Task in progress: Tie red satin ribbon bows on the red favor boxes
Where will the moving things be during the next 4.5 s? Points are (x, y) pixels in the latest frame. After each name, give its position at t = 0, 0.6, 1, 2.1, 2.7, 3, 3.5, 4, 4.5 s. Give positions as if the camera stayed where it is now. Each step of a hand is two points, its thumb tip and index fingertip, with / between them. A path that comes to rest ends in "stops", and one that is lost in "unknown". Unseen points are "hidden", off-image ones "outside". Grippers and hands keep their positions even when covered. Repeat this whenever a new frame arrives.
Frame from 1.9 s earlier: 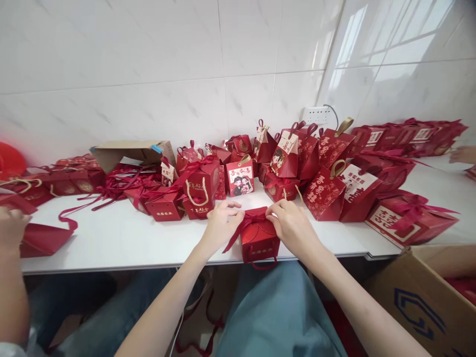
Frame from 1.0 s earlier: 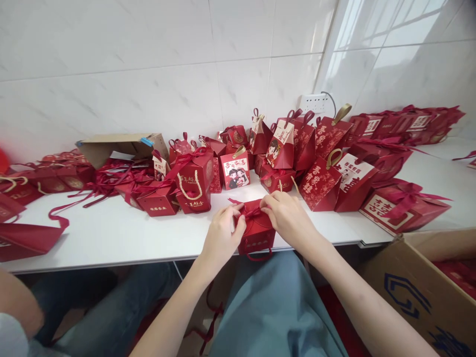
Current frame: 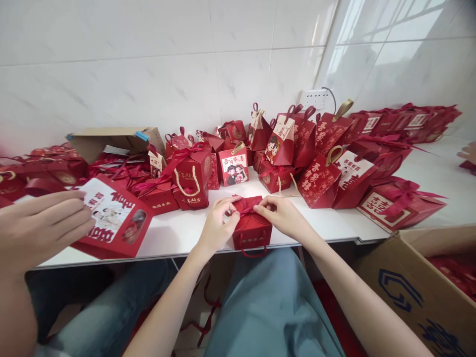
red favor box with red cord handles: (251, 224) (251, 224) (252, 226) (254, 228) (255, 229) (265, 235) (266, 238) (263, 234) (262, 234)
left hand: (237, 212)/(236, 220) (233, 210)/(232, 220) (233, 212)/(230, 216) (247, 214)/(254, 212) (249, 216)/(261, 215) (261, 231)/(267, 221) (263, 232)/(270, 222) (256, 225)/(255, 207) (248, 220)/(238, 232)
right hand: (255, 206)/(259, 214) (259, 206)/(264, 213) (267, 209)/(271, 220) (250, 193)/(249, 184) (251, 190)/(255, 189) (247, 198)/(258, 209) (239, 203)/(248, 207) (262, 185)/(265, 187) (270, 220)/(282, 229)

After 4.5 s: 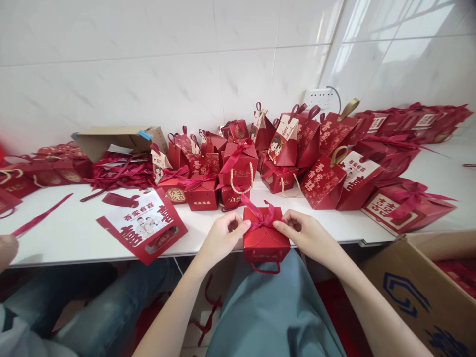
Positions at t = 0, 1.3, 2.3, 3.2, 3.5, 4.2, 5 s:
red favor box with red cord handles: (265, 235) (264, 233) (257, 233) (260, 231) (260, 231) (261, 230) (276, 232)
left hand: (251, 220)/(240, 232) (244, 217)/(237, 222) (239, 223)/(236, 216) (241, 211)/(237, 217) (245, 211)/(237, 225) (245, 217)/(239, 220) (290, 282)/(303, 275)
right hand: (273, 221)/(285, 230) (285, 211)/(291, 223) (276, 231)/(281, 235) (280, 298)/(269, 286) (273, 205)/(283, 223) (273, 256)/(276, 199) (276, 259)/(311, 207)

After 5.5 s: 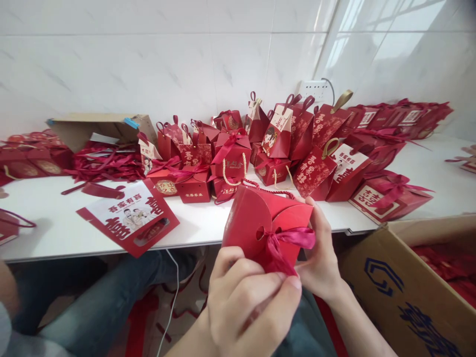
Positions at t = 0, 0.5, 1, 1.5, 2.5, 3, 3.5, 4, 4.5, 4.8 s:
red favor box with red cord handles: (268, 229) (274, 229) (274, 227) (276, 227) (277, 227) (280, 230) (291, 253) (280, 243) (275, 240) (275, 239)
left hand: (283, 277)/(296, 284) (225, 269)/(243, 271) (255, 235)/(258, 225) (255, 236)/(263, 233) (280, 265)/(285, 273) (288, 270)/(299, 282) unknown
right hand: (267, 258)/(311, 200) (272, 255)/(318, 199) (269, 256)/(314, 199) (268, 256)/(314, 200) (273, 256)/(322, 200) (275, 260)/(331, 203) (295, 282)/(367, 208) (279, 278)/(346, 212) (277, 268)/(337, 209) (278, 268)/(338, 210)

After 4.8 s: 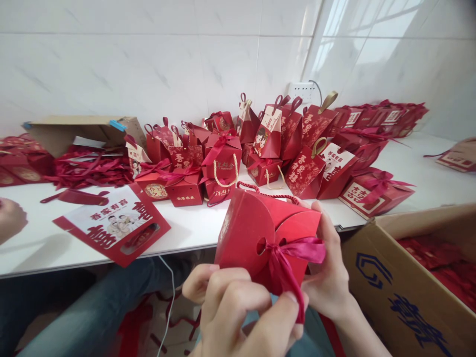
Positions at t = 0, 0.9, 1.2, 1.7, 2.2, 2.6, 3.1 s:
red favor box with red cord handles: (266, 241) (268, 242) (268, 242) (276, 241) (351, 207) (377, 213) (452, 244)
left hand: (274, 292)/(286, 298) (272, 292)/(289, 302) (275, 294)/(290, 301) (255, 252)/(257, 257) (301, 258)/(301, 268) (313, 323)/(312, 314) (318, 325)/(316, 318)
right hand: (270, 270)/(325, 208) (270, 274)/(327, 209) (269, 274)/(326, 208) (279, 267)/(319, 205) (378, 223)/(357, 200) (442, 228)/(371, 208) (436, 271)/outside

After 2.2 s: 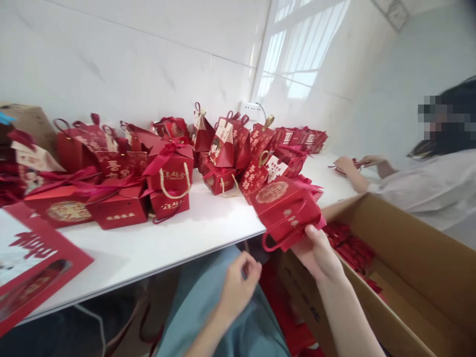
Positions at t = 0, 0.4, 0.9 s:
red favor box with red cord handles: (286, 210) (303, 213) (343, 230)
left hand: (254, 264)/(254, 274) (269, 325)/(268, 317) (273, 326)/(272, 319)
right hand: (303, 222)/(290, 204) (336, 219)/(299, 210) (338, 251)/(389, 220)

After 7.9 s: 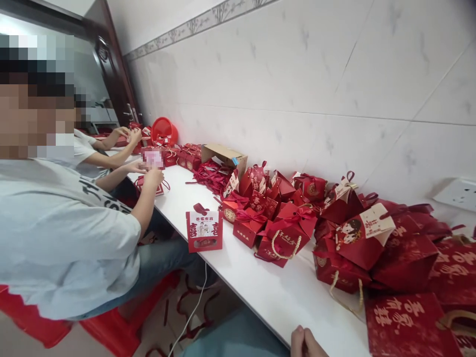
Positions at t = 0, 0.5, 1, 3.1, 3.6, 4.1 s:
red favor box with gold cord handles: (289, 233) (289, 233) (289, 233) hidden (232, 289) (198, 189)

